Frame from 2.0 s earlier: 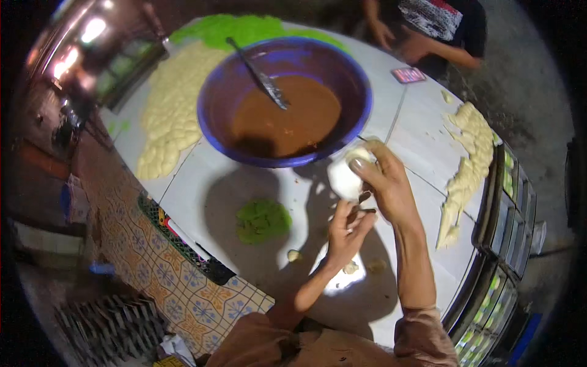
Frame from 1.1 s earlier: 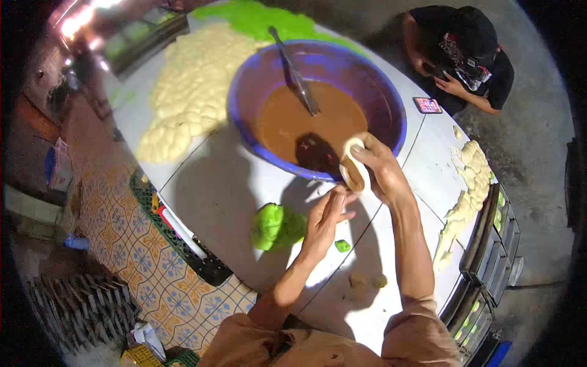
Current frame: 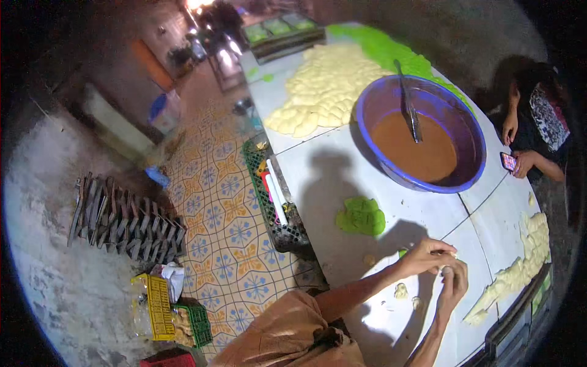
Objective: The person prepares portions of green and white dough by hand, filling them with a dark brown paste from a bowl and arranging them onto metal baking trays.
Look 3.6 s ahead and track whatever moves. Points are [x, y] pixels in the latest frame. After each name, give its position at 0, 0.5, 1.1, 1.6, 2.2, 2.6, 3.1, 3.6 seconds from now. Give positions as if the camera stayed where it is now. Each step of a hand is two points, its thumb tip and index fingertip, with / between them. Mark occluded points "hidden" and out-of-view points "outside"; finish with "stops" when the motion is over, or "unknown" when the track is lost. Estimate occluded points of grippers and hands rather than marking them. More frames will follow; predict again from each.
white filled dough ball: [447, 262] [444, 299] [463, 300] [461, 285] stops
green dough lump: [360, 217] [360, 217] [360, 217] [360, 217] [360, 217] [363, 222] [371, 224] [372, 225]
green dough portion: hidden hidden hidden hidden hidden hidden [377, 202] [397, 199]
left hand: [449, 255]/[452, 251] [442, 297]/[443, 295] [442, 297]/[446, 286] [435, 302]/[445, 288] [341, 220]/[336, 215] [353, 204]/[352, 196] [370, 212]/[368, 207] [363, 216]/[363, 211]
right hand: [446, 268]/[446, 262] [453, 289]/[446, 297] [466, 303]/[464, 299] [472, 288]/[476, 283] [387, 218]/[390, 212] [364, 206]/[364, 197] [375, 208]/[373, 196] [389, 197]/[391, 190]

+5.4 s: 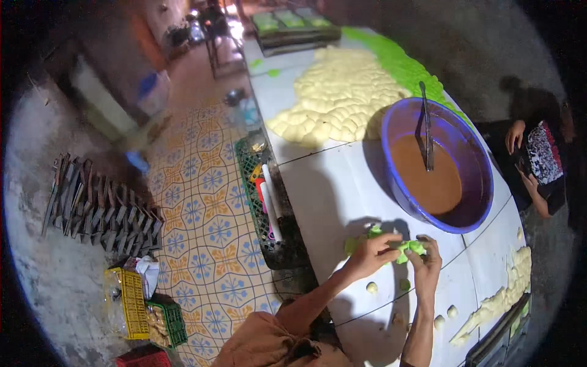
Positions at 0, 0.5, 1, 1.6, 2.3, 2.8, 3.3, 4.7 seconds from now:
white filled dough ball: [439, 322] [439, 322] [439, 322] [439, 322] [439, 322] [439, 322] [439, 322] [427, 293]
green dough portion: [410, 249] [423, 251] [436, 237] [450, 221] [451, 292] [443, 318] [427, 334] hidden
left hand: [398, 254]/[396, 229] [425, 271]/[418, 234] [385, 256]/[387, 247] [424, 247]/[429, 240] [450, 294]/[452, 284] [448, 315]/[448, 311] [437, 325]/[435, 324] [429, 303]/[441, 281]
right hand: [409, 250]/[412, 244] [433, 239]/[429, 227] [418, 208]/[417, 204] [455, 208]/[449, 203] [444, 300]/[452, 294] [440, 324]/[446, 318] [428, 337]/[435, 333] [436, 303]/[447, 301]

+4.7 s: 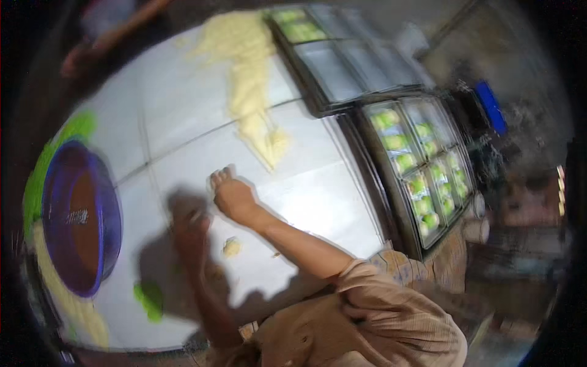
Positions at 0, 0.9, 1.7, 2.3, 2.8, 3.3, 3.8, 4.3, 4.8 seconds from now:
white filled dough ball: [218, 179] [405, 104] hidden hidden hidden hidden hidden hidden hidden
white filled dough ball: [195, 217] [388, 112] hidden hidden hidden hidden hidden hidden hidden
white dough portion: hidden hidden [270, 149] [274, 148] [313, 138] [268, 191] [184, 261] [100, 248] [99, 257]
left hand: [203, 221]/[180, 203] [255, 208]/[244, 189] [266, 184]/[248, 166] [270, 160]/[260, 128] [269, 165]/[264, 154] [266, 199]/[259, 186] [204, 259]/[158, 240] [163, 286]/[150, 278] [147, 287]/[140, 279]
right hand: [212, 197]/[211, 179] [398, 102]/[406, 111] [293, 159]/[285, 140] [275, 137]/[268, 137] [310, 126]/[304, 123] [264, 188]/[261, 178] [183, 259]/[178, 245] [97, 251]/[96, 244] [91, 263]/[96, 259]

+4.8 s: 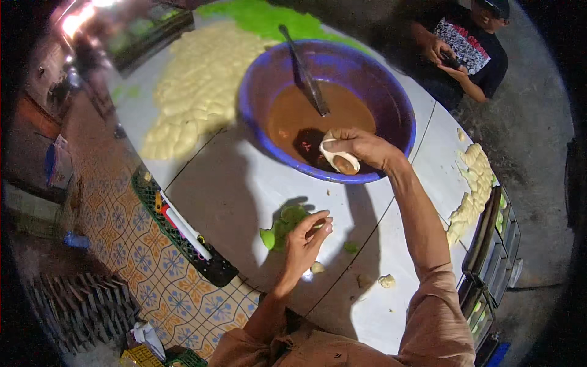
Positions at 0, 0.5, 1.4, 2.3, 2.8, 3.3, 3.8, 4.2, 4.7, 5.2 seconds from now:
white dough portion: [339, 158] [393, 222] [416, 269] [406, 280] stops
white dough piece: [386, 281] [386, 281] [386, 281] [386, 281] [413, 287] [399, 293] [410, 312] [400, 281] [398, 265] [394, 244]
left hand: [329, 224]/[327, 210] [377, 219]/[379, 216] [416, 263]/[418, 257] [361, 255]/[359, 234] [363, 279]/[367, 273] [365, 278]/[367, 263] [329, 270]/[332, 263] [328, 277]/[325, 252] [352, 258]/[348, 242] [362, 258]/[340, 226]
right hand: [327, 145]/[326, 150] [402, 220]/[397, 209] [414, 275]/[424, 260] [407, 285]/[419, 273] [389, 270]/[385, 265] [382, 268]/[372, 266] [376, 289]/[381, 286] [369, 268]/[370, 258] [366, 266]/[369, 254] [384, 226]/[378, 219]

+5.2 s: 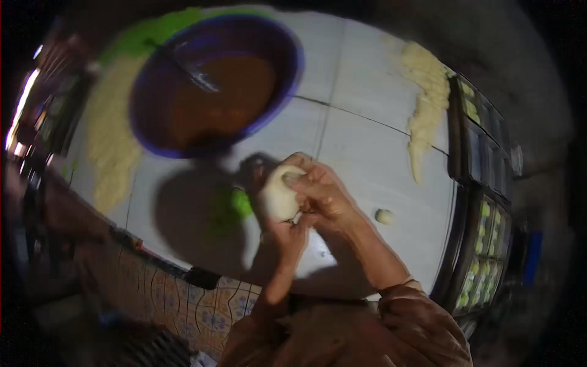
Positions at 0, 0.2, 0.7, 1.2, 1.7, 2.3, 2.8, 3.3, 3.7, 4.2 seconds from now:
white dough portion: [384, 217] [384, 217] [384, 217] [384, 217] [384, 217] [384, 217] [384, 217] [389, 212] [386, 225] [373, 230]
white dough piece: [283, 193] [224, 123] [221, 129] [302, 140] [380, 171] [391, 194] [394, 196] [389, 191] [387, 197] [386, 202]
left hand: [303, 211]/[270, 187] [268, 205]/[247, 182] [248, 204]/[246, 192] [285, 148]/[303, 139] [377, 169]/[373, 158] [386, 184]/[389, 177] [387, 180]/[382, 178] [383, 218]/[384, 205] [380, 233]/[381, 208] [240, 221]/[230, 219]
right hand: [284, 172]/[279, 166] [223, 113]/[226, 108] [218, 130]/[217, 127] [309, 117]/[300, 115] [375, 179]/[377, 169] [386, 192]/[395, 181] [399, 200]/[397, 189] [392, 194]/[388, 184] [391, 194]/[392, 182] [264, 191]/[265, 180]

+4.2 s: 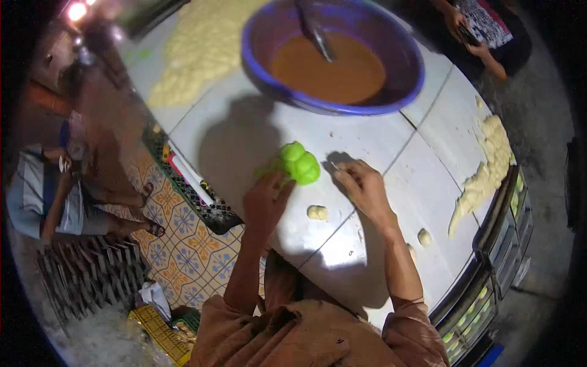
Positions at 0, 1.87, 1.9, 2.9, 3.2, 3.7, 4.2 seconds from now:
green dough lump: [293, 164] [309, 175] [309, 176] [298, 171] stops
green dough portion: hidden [327, 160] [329, 160] [365, 149] [352, 155] [369, 166] [354, 88]
left hand: [298, 186]/[288, 179] [301, 166]/[300, 160] [301, 167]/[300, 160] [319, 161]/[315, 146] [340, 166]/[332, 142] [373, 166]/[358, 127] [354, 173]/[348, 149]
right hand: [339, 171]/[341, 163] [320, 170]/[322, 157] [319, 170]/[321, 156] [362, 146]/[356, 134] [351, 153]/[347, 140] [368, 165]/[371, 154] [350, 84]/[351, 77]

